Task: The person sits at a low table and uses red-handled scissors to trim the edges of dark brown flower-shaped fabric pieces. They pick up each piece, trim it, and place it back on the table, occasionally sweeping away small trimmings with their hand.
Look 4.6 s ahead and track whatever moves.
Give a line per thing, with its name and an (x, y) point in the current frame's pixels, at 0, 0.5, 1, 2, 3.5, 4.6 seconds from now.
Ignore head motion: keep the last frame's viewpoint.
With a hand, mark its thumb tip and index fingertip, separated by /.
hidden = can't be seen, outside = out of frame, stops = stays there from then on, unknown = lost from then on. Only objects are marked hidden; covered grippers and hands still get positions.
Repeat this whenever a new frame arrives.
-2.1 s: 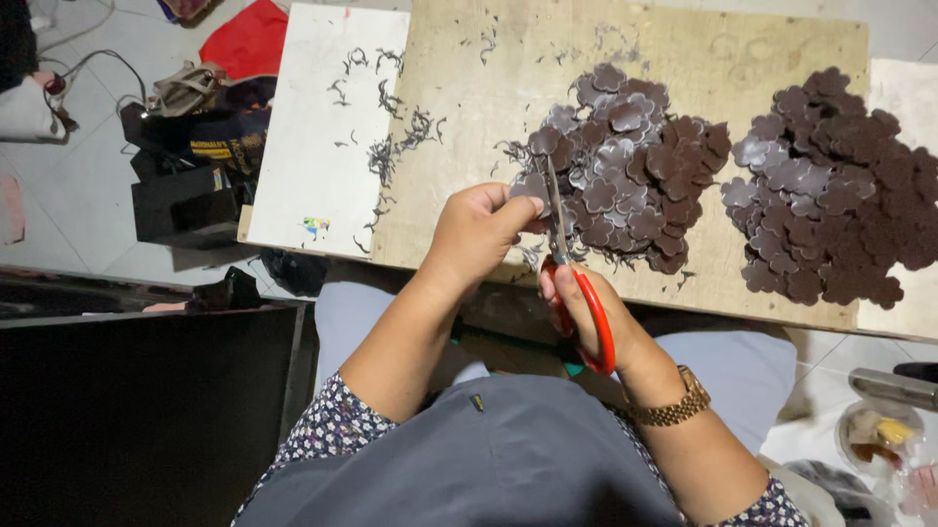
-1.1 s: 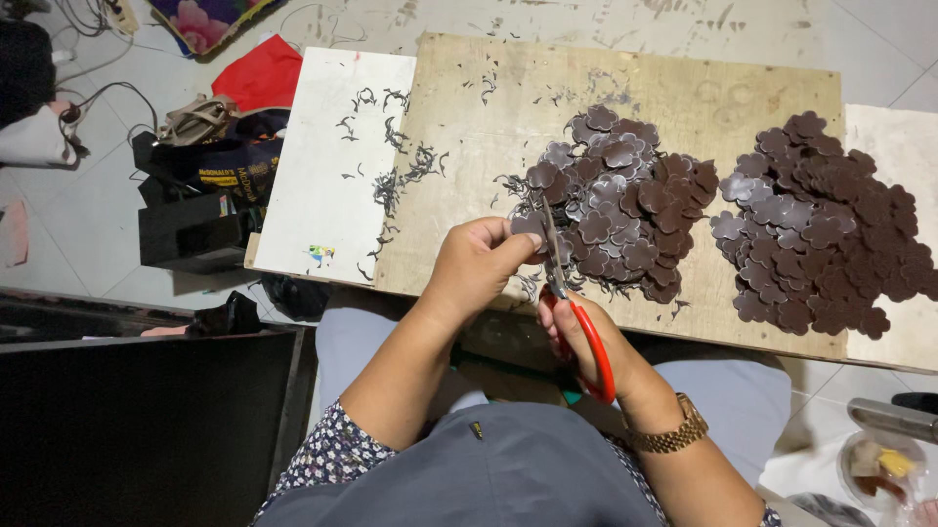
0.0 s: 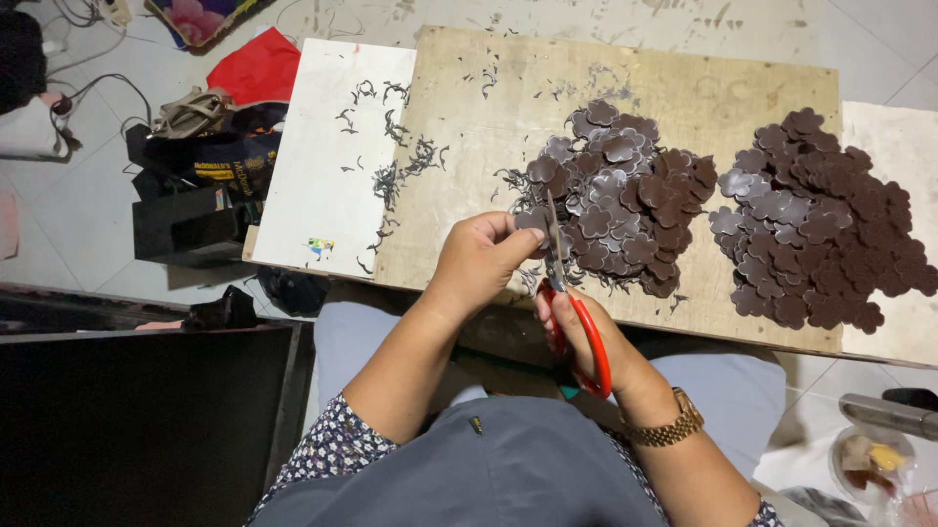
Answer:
red-handled scissors: (561, 290) (563, 288) (564, 283) (566, 293) (572, 291) (580, 287)
dark brown flower-shaped fabric piece: (533, 225) (537, 224) (537, 219) (540, 229) (543, 227) (556, 224)
left hand: (536, 234)/(539, 242) (540, 234)/(545, 240) (539, 228)/(543, 237) (543, 238)/(549, 256) (545, 238)/(549, 257) (557, 232)/(560, 245)
right hand: (559, 295)/(545, 322) (561, 295)/(546, 320) (563, 289)/(546, 314) (563, 300)/(538, 322) (570, 302)/(550, 321) (580, 299)/(542, 300)

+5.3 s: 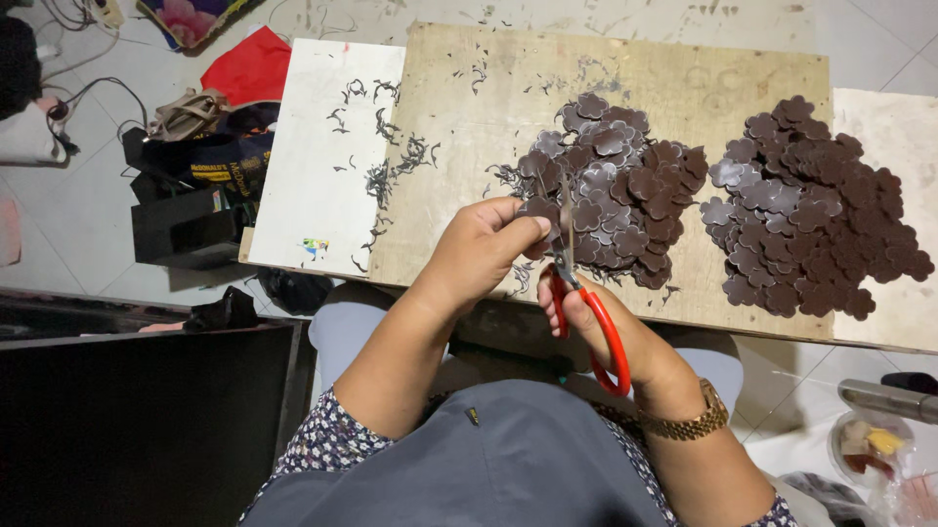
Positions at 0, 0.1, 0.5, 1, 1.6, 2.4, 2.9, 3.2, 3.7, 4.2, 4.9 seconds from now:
left hand: (542, 222)/(555, 229) (539, 224)/(550, 231) (536, 226)/(543, 235) (537, 225)/(542, 235) (541, 220)/(543, 210) (540, 221)/(540, 214) (533, 230)/(531, 224) (531, 233)/(528, 228) (531, 230)/(528, 228) (528, 227)/(531, 228) (532, 225)/(528, 221)
right hand: (573, 300)/(544, 309) (569, 301)/(545, 311) (569, 300)/(547, 315) (567, 297)/(552, 315) (566, 293)/(546, 306) (569, 305)/(545, 311) (561, 310)/(544, 320) (553, 311)/(541, 315) (557, 315)/(540, 315) (573, 309)/(539, 316) (559, 308)/(543, 312)

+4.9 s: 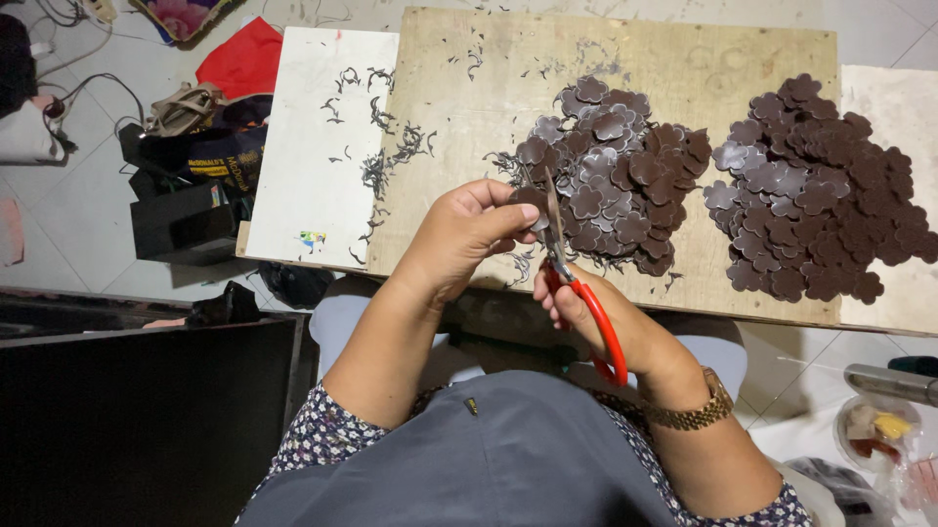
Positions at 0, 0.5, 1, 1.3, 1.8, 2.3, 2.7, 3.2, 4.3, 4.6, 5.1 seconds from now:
red-handled scissors: (566, 274) (565, 273) (565, 270) (569, 268) (572, 262) (571, 260) (572, 253) (564, 267) (560, 272) stops
dark brown flower-shaped fabric piece: (531, 206) (528, 211) (530, 211) (543, 218) (547, 222) (542, 220) (539, 218) (531, 214) (518, 211) stops
left hand: (527, 212)/(524, 207) (529, 216)/(528, 212) (530, 215)/(529, 212) (539, 217)/(538, 221) (544, 219)/(537, 227) (538, 216)/(534, 223) (531, 213)/(527, 212) (525, 207)/(526, 210) (527, 220)/(511, 187) stops
right hand: (554, 296)/(540, 301) (560, 289)/(549, 307) (564, 285)/(553, 308) (576, 289)/(543, 300) (574, 273)/(549, 294) (570, 270)/(555, 297) (570, 264)/(558, 293) (558, 283)/(540, 293) (554, 289)/(539, 304) stops

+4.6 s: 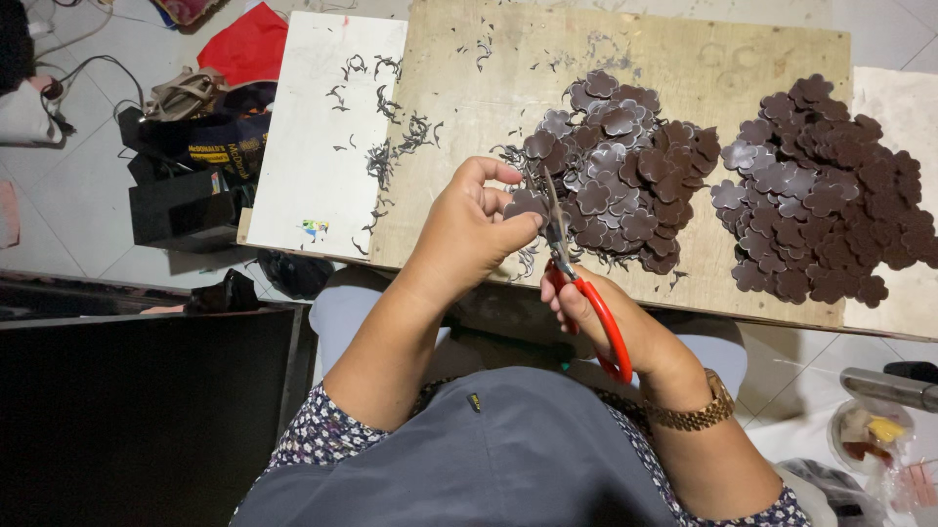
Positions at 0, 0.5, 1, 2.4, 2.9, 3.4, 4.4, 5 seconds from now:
left hand: (537, 221)/(518, 180) (536, 218)/(516, 181) (542, 209)/(517, 179) (529, 219)/(507, 184) (527, 220)/(502, 188) (533, 210)/(535, 219) (526, 212)/(527, 221) (526, 215)/(522, 226)

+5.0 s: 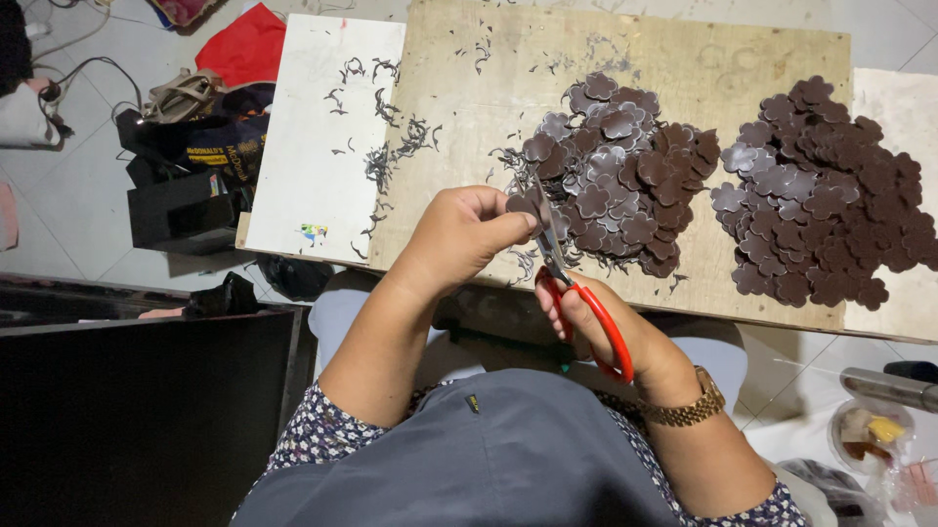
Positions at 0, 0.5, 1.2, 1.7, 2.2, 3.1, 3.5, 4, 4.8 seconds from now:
red-handled scissors: (561, 278) (563, 273) (562, 278) (564, 278) (569, 275) (573, 263) stops
dark brown flower-shaped fabric piece: (523, 214) (524, 212) (529, 217) (534, 214) (540, 212) (547, 216) stops
left hand: (527, 219)/(524, 230) (528, 217)/(527, 229) (532, 222)/(531, 234) (538, 223)/(537, 222) (540, 224)/(539, 220) (546, 221)/(543, 225) (552, 219)/(539, 228) (545, 213)/(545, 217) (547, 210)/(545, 218)
right hand: (570, 298)/(551, 316) (569, 291)/(555, 317) (569, 298)/(547, 311) (571, 303)/(544, 313) (575, 296)/(543, 305) (578, 278)/(543, 297) (573, 265)/(546, 291) (571, 278)/(534, 295) (571, 265)/(550, 295)

